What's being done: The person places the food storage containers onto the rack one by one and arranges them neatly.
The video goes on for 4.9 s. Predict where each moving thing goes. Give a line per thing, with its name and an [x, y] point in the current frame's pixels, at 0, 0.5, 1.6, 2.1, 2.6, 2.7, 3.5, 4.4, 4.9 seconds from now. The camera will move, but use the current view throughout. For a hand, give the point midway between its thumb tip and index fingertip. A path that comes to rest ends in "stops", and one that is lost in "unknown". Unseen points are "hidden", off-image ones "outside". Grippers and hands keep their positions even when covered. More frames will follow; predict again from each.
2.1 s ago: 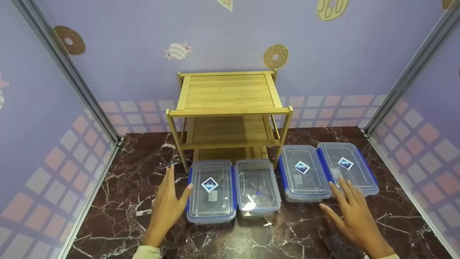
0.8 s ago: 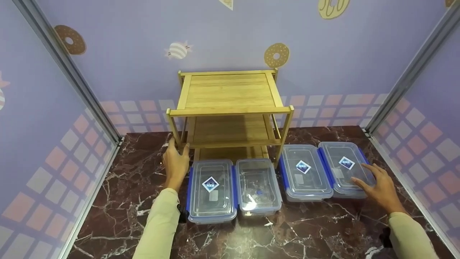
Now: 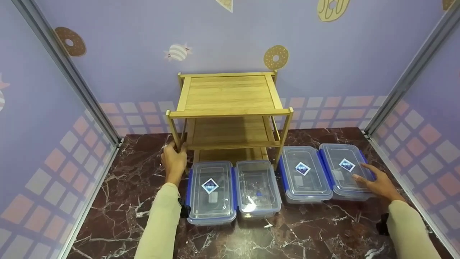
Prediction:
clear food container with blue clips and diamond label: [348, 171] [352, 174] [358, 182] [361, 182] [364, 183] [364, 184] [337, 192] [290, 200] [267, 195]
right hand: [355, 167] [359, 172] [370, 178] [374, 180] [380, 182] [381, 184] [355, 191] [306, 193] [285, 186]

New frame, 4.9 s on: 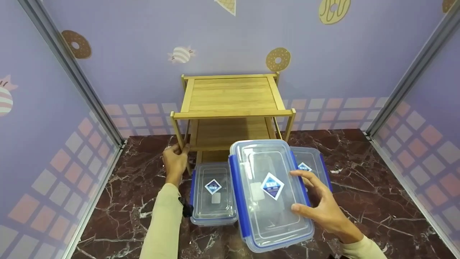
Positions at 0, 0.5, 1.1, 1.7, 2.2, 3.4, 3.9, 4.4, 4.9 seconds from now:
clear food container with blue clips and diamond label: [271, 195] [246, 176] [232, 135] [225, 114] [221, 108] [216, 101] [214, 98] [212, 91] [209, 88]
right hand: [288, 185] [265, 168] [251, 132] [242, 110] [236, 102] [231, 92] [230, 93] [229, 89] [230, 86]

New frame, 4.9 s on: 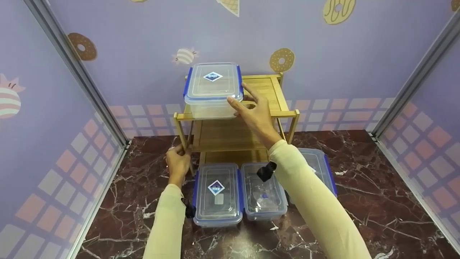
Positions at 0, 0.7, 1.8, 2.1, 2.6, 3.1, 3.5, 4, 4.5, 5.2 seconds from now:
right hand: [233, 87] [232, 91] [253, 146] [274, 160] [305, 167] [322, 164] [328, 165] [329, 166] [322, 165] [319, 167]

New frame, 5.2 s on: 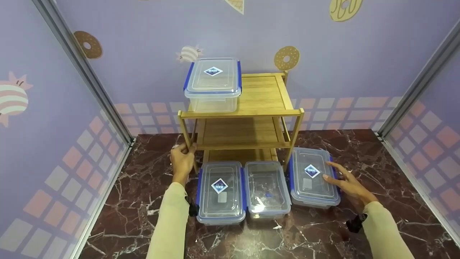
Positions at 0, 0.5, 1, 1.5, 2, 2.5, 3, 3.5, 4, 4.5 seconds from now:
clear food container with blue clips and diamond label: [313, 177] [315, 180] [320, 182] [330, 177] [336, 173] [335, 166] [325, 156] [308, 139] [290, 123] [282, 114]
right hand: [323, 166] [326, 170] [333, 174] [346, 173] [356, 170] [357, 163] [349, 152] [330, 133] [309, 114] [300, 101]

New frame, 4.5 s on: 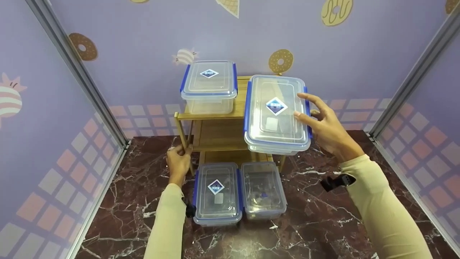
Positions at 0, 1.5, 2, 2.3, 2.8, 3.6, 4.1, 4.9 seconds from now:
clear food container with blue clips and diamond label: [277, 114] [272, 102] [269, 95] [268, 94] [268, 92] [267, 88] stops
right hand: [294, 102] [285, 96] [285, 93] [283, 94] [282, 92] [284, 89] [285, 88] [305, 119]

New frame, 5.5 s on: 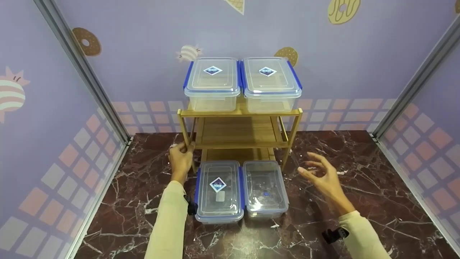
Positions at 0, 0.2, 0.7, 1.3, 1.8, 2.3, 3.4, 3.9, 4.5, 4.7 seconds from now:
smaller clear food container with blue vent: [265, 189] [265, 189] [265, 189] [265, 189] [265, 188] [270, 190] [277, 189] [259, 182] [234, 169] [232, 163]
right hand: [301, 158] [295, 166] [283, 176] [275, 180] [274, 181] [280, 182] [292, 184] [274, 176] [249, 163] [246, 159]

